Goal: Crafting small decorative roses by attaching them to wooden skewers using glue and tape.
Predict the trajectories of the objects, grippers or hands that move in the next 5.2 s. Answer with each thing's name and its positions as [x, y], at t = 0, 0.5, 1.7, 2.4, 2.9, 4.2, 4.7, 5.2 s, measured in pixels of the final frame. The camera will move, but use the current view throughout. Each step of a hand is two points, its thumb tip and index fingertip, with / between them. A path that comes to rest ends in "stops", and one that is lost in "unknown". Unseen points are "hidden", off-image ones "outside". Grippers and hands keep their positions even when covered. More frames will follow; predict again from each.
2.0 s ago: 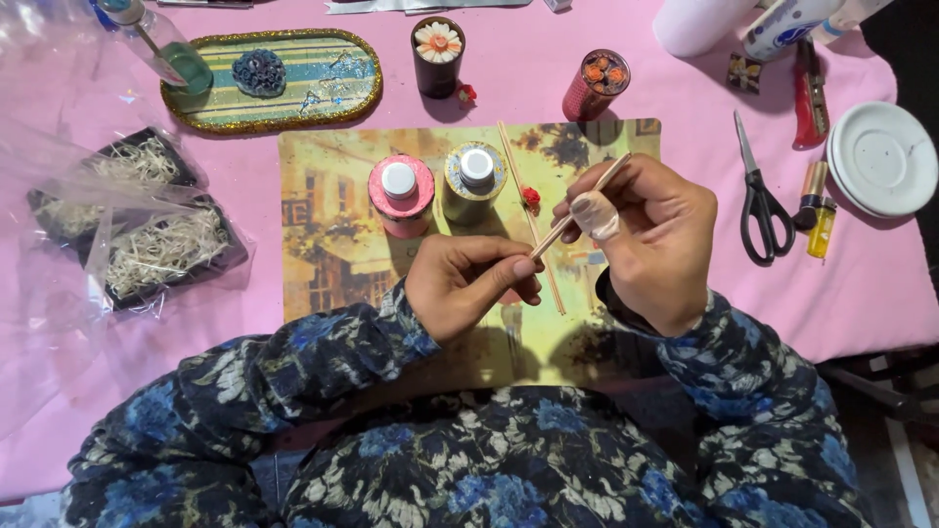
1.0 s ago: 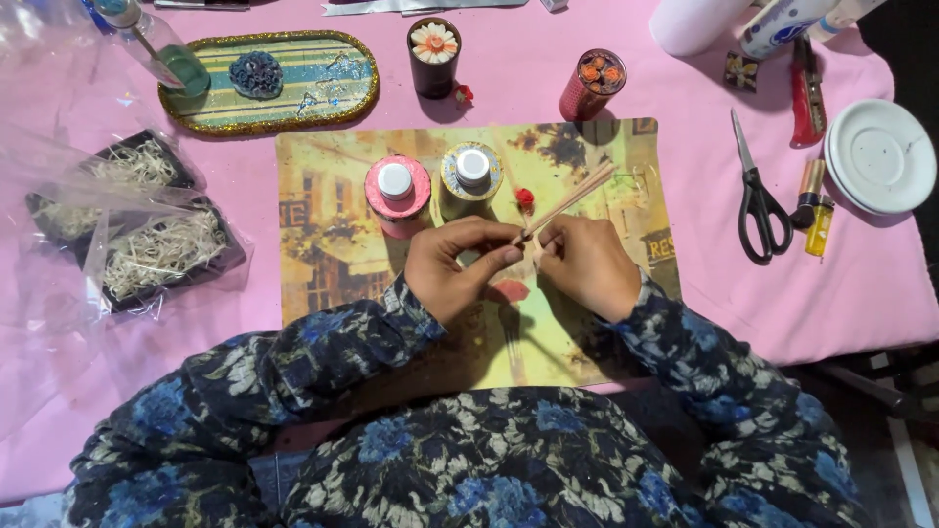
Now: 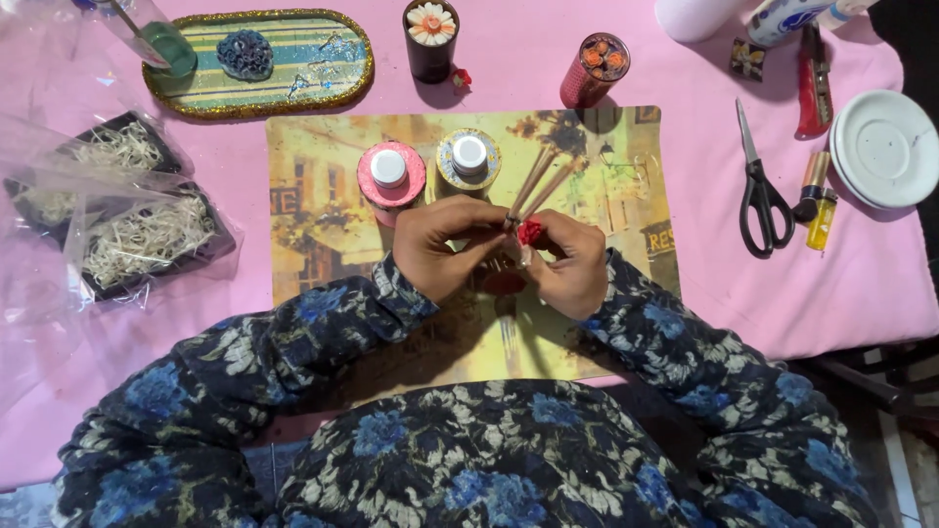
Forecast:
bundle of wooden skewers: [511, 219] [510, 227] [513, 220] [521, 232] [519, 240] [507, 211] [487, 199] [459, 221]
wooden skewers with red rose: [524, 229] [525, 233] [527, 230] [537, 237] [540, 244] [524, 217] [547, 173] [525, 255]
left hand: [511, 234]/[511, 213] [508, 232]/[513, 221] [513, 220]/[516, 207] [519, 238]/[523, 227] [524, 251]/[522, 235] [507, 227]/[513, 207] [496, 220]/[502, 192] [465, 252]/[472, 228]
right hand: [510, 236]/[520, 244] [506, 235]/[522, 255] [499, 249]/[501, 254] [507, 251]/[513, 259] [510, 252]/[520, 267] [500, 258]/[507, 263] [521, 219]/[536, 223] [512, 101]/[507, 98]

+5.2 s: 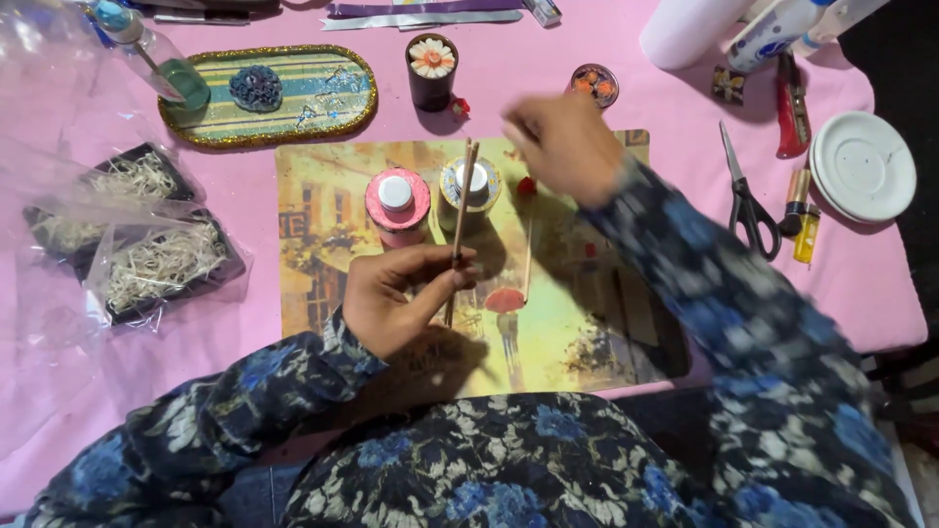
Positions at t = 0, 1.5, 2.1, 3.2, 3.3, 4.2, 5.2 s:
bundle of wooden skewers: [458, 246] [474, 246] [466, 232] [471, 234] [478, 241] [472, 210] [477, 220]
small red rose: [459, 107] [505, 247] [495, 252] [497, 228] [495, 226] [532, 218] [478, 235]
left hand: [464, 276]/[470, 253] [480, 264]/[490, 266] [482, 257]/[487, 254] [497, 251]/[507, 241] [495, 254]/[501, 234] [452, 219]/[484, 206] [463, 228]/[469, 234]
right hand: [508, 128]/[503, 125] [495, 267]/[496, 236] [498, 260]/[493, 239] [503, 228]/[500, 216] [503, 228]/[500, 219] [531, 223]/[537, 202] [479, 251]/[490, 243]

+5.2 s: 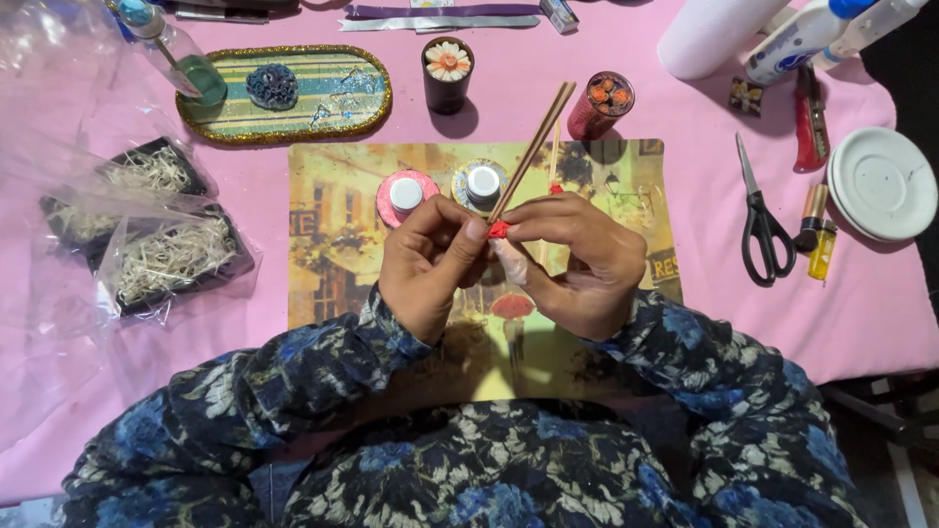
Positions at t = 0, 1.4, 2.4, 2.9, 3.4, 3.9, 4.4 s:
bundle of wooden skewers: [494, 216] [494, 210] [501, 206] [511, 202] [514, 212] [520, 218] [530, 233]
small red rose: [499, 229] [491, 225] [493, 226] [493, 215] [497, 225] [501, 234] [513, 246]
left hand: [480, 223]/[486, 229] [478, 222]/[471, 199] [484, 229]/[489, 213] [487, 227]/[488, 205] [491, 233]/[492, 212] [490, 238]/[494, 217] [486, 253]/[507, 229]
right hand: [499, 244]/[510, 237] [498, 239]/[504, 231] [531, 209]/[520, 186] [505, 228]/[513, 203] [519, 239]/[511, 238] [527, 260]/[555, 282] [557, 228]/[564, 235]

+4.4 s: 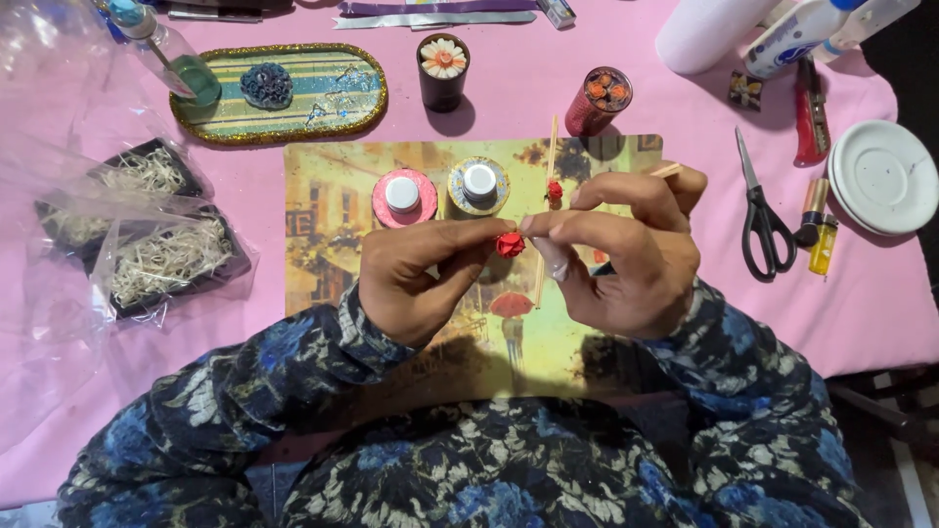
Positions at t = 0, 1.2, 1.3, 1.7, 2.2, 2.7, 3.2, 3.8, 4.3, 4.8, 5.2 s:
bundle of wooden skewers: [525, 230] [530, 246] [536, 253] [538, 261] [535, 253] [538, 264] [508, 211] [517, 230] [523, 243] [526, 242] [523, 232]
small red rose: [509, 243] [506, 255] [512, 260] [516, 269] [515, 267] [521, 278] [489, 225] [494, 241] [500, 255] stops
left hand: [482, 251]/[502, 226] [499, 254]/[509, 242] [507, 262]/[517, 253] [514, 271]/[523, 259] [511, 266]/[526, 249] [508, 272]/[528, 258] [502, 224]/[507, 207] [495, 240]/[498, 226] [501, 254]/[509, 241] [506, 252]/[511, 241] [497, 249]/[506, 228]
right hand: [552, 225]/[559, 231] [582, 274]/[571, 198] [543, 228]/[529, 200] [529, 259]/[530, 250] [525, 249]/[530, 249] [529, 260]/[527, 275] [518, 233]/[506, 221] [516, 244]/[504, 217] [516, 262]/[514, 234] [519, 259]/[518, 236] [518, 250]/[519, 227]

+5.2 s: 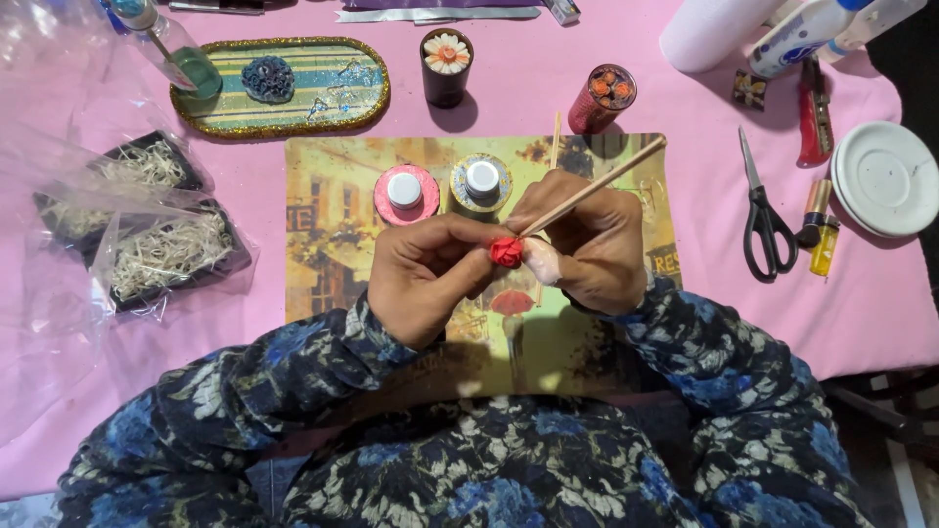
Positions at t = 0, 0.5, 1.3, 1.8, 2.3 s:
bundle of wooden skewers: [525, 233] [526, 219] [516, 227] [536, 207] [532, 222]
small red rose: [505, 252] [504, 236] [513, 242] [522, 222] [526, 194]
left hand: [499, 249]/[508, 229] [500, 244]/[510, 220] [512, 216]/[520, 220] [531, 264]/[523, 217] [523, 333]/[495, 325]
right hand: [520, 251]/[521, 227] [550, 185]/[547, 168] [518, 191]/[518, 185] [538, 168]/[542, 165] [541, 162]/[533, 154]

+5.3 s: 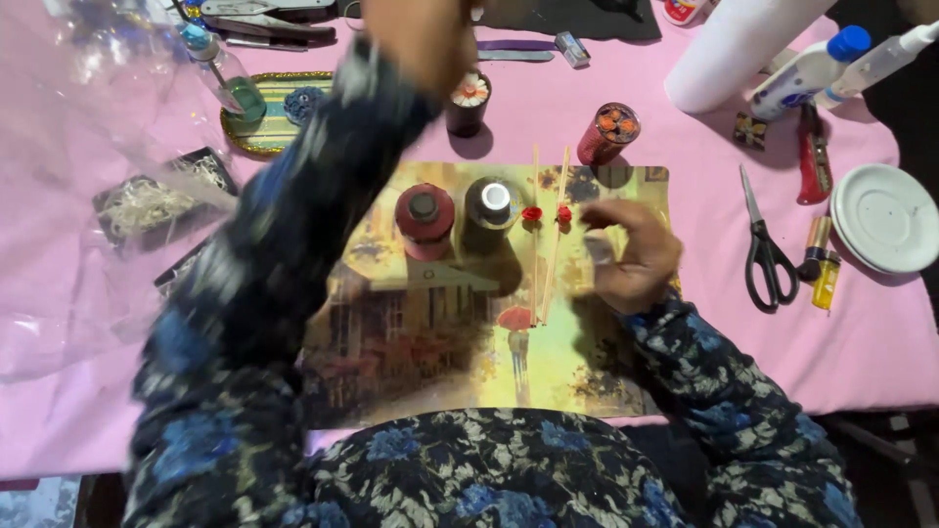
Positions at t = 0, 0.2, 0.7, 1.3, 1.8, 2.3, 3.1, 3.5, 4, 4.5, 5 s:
roll of clear tape: hidden [544, 269] [508, 341] [499, 308] [504, 305] [498, 304] [506, 303] [512, 299] [511, 301] [503, 305] [500, 307]
left hand: [467, 93]/[540, 41] [520, 293]/[519, 313] [483, 420]/[458, 252] [518, 357]/[509, 325] [495, 336]/[475, 270] [504, 344]/[492, 299] [490, 339]/[480, 316] [481, 320]/[477, 316] [461, 313]/[461, 312] [480, 321]/[478, 320] [495, 358]/[476, 317]
right hand: [575, 228]/[577, 200] [588, 345]/[613, 267] [531, 396]/[519, 379] [519, 363]/[516, 348] [510, 368]/[509, 335] [496, 361]/[495, 342] [503, 356]/[486, 340] [501, 350]/[501, 339] [498, 357]/[503, 342] [501, 357]/[486, 344] [502, 352]/[484, 345]

